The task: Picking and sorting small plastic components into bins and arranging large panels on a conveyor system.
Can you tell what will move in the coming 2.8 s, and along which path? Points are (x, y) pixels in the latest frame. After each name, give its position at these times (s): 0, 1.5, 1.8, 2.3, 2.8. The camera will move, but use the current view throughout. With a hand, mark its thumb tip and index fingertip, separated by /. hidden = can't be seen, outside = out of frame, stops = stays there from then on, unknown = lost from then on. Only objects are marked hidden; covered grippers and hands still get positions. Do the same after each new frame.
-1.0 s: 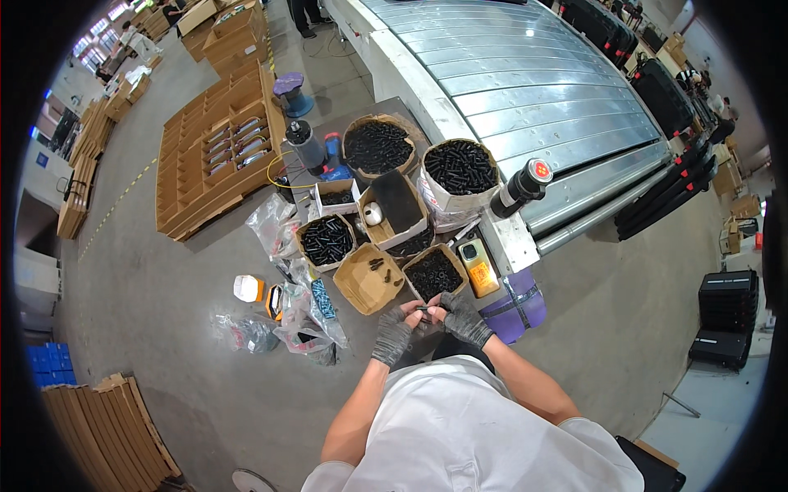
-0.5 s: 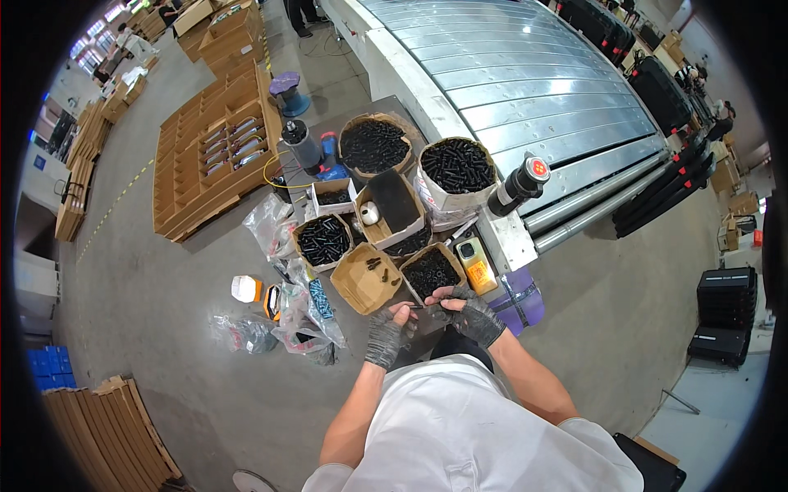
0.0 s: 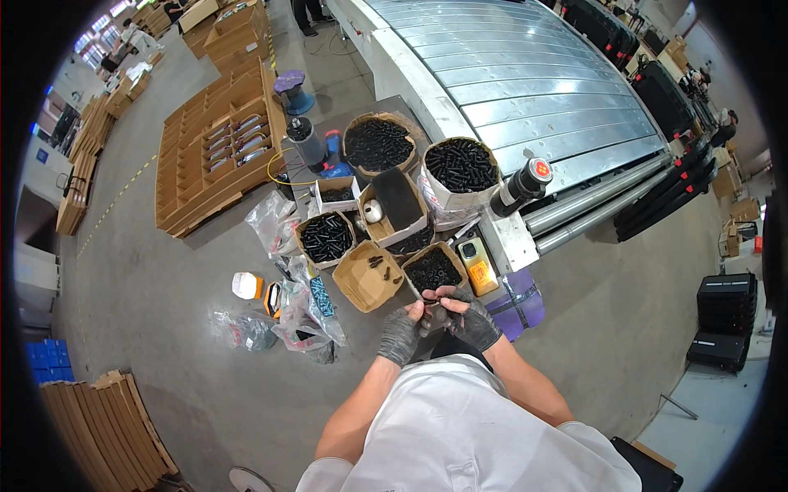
right hand: (448, 301)/(440, 291) (433, 312)/(430, 307) (459, 292)/(447, 294) (456, 302)/(442, 294) (444, 302)/(439, 298)

